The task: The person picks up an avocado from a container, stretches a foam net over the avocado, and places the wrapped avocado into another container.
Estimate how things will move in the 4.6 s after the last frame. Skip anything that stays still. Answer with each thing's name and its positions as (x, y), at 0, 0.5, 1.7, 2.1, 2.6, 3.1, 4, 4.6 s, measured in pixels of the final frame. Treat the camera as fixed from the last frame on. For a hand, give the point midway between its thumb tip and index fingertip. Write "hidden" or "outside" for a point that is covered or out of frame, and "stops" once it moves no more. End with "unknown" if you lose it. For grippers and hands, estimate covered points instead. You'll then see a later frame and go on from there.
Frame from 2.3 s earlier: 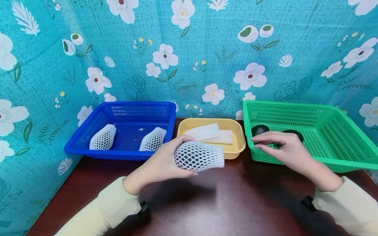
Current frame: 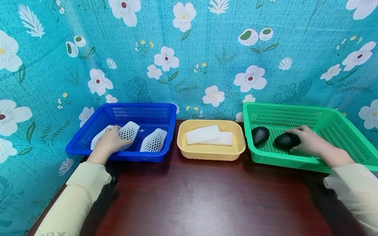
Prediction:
dark avocado: (287, 141) (286, 143) (285, 145) (289, 144) (291, 141) (292, 137) (279, 143) (261, 158)
left hand: (127, 133) (127, 138) (127, 140) (127, 137) (130, 132) (137, 128) (157, 121) (172, 120)
right hand: (293, 141) (291, 143) (290, 146) (292, 145) (293, 141) (292, 139) (277, 142) (259, 157)

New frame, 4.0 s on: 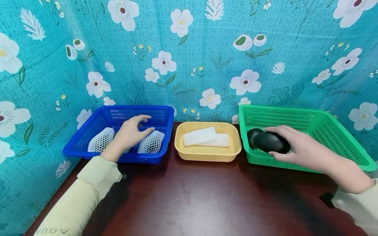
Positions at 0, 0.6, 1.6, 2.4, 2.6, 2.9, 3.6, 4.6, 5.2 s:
dark avocado: (272, 143) (255, 157) (231, 175) (222, 179) (221, 178) (220, 178) (220, 178) (218, 179) (218, 181)
white foam net sleeve: (200, 136) (200, 136) (200, 136) (204, 135) (204, 134) (204, 134) (204, 135) (207, 130) (206, 134)
left hand: (155, 123) (170, 122) (195, 125) (206, 132) (206, 134) (204, 135) (202, 135) (205, 134) (204, 138)
right hand: (271, 143) (253, 158) (229, 177) (221, 180) (220, 179) stops

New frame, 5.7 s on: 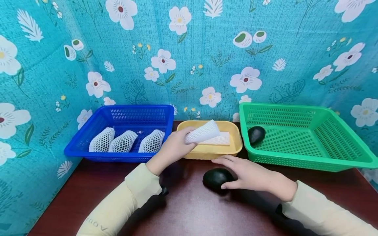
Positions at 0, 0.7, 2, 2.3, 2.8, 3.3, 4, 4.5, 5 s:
white foam net sleeve: (202, 133) (193, 146) (202, 167) (202, 168) (202, 168) (201, 170) stops
left hand: (200, 137) (193, 151) (207, 162) (203, 163) (195, 160) (199, 164) (197, 160) (192, 157) (203, 165)
right hand: (220, 174) (227, 162) (217, 175) (218, 176) (222, 178) (220, 179) (220, 179) (223, 180) (216, 176)

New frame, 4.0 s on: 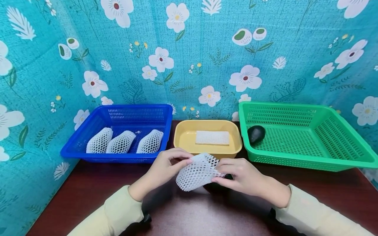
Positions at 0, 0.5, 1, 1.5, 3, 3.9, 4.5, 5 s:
dark avocado: (217, 184) (217, 184) (217, 184) (217, 184) (217, 184) (217, 181) (219, 178) (223, 172)
white foam net sleeve: (198, 172) (198, 171) (198, 173) (200, 167) (181, 171) (184, 171) stops
left hand: (196, 161) (190, 158) (202, 166) (206, 170) (185, 171) stops
right hand: (219, 181) (223, 182) (215, 178) (212, 177) (220, 178) (219, 182) (221, 178) (227, 173)

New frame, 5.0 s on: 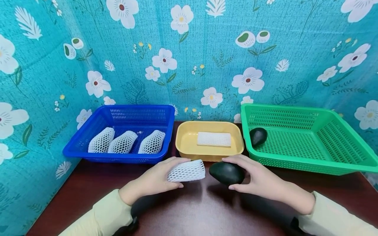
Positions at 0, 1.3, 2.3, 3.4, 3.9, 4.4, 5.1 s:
dark avocado: (227, 173) (222, 167) (219, 168) (216, 167) (215, 165) (212, 166) (208, 169)
white foam net sleeve: (187, 171) (201, 168) (206, 168) (209, 167) (209, 166) (211, 167) (210, 169)
left hand: (190, 173) (205, 168) (213, 169) (209, 167) (210, 166) (210, 167) (211, 169)
right hand: (229, 175) (225, 169) (228, 170) (230, 168) (232, 168) (230, 167) (230, 172)

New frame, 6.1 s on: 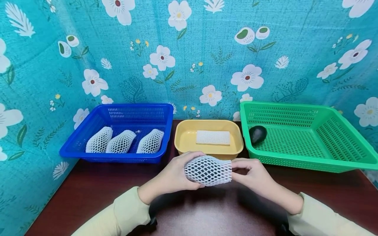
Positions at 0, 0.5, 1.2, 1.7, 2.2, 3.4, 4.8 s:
dark avocado: (204, 170) (202, 165) (174, 146) (150, 133) (135, 129) (133, 134) (133, 136)
white foam net sleeve: (207, 170) (205, 165) (177, 146) (151, 132) (136, 128) (134, 133) (134, 135)
dark avocado: (258, 134) (258, 134) (258, 134) (258, 134) (257, 135) (259, 142) (265, 140)
left hand: (208, 171) (205, 165) (177, 146) (154, 131) (137, 129) (133, 136) (135, 133)
right hand: (229, 172) (239, 162) (259, 137) (262, 133) (261, 134) (263, 141) (268, 141)

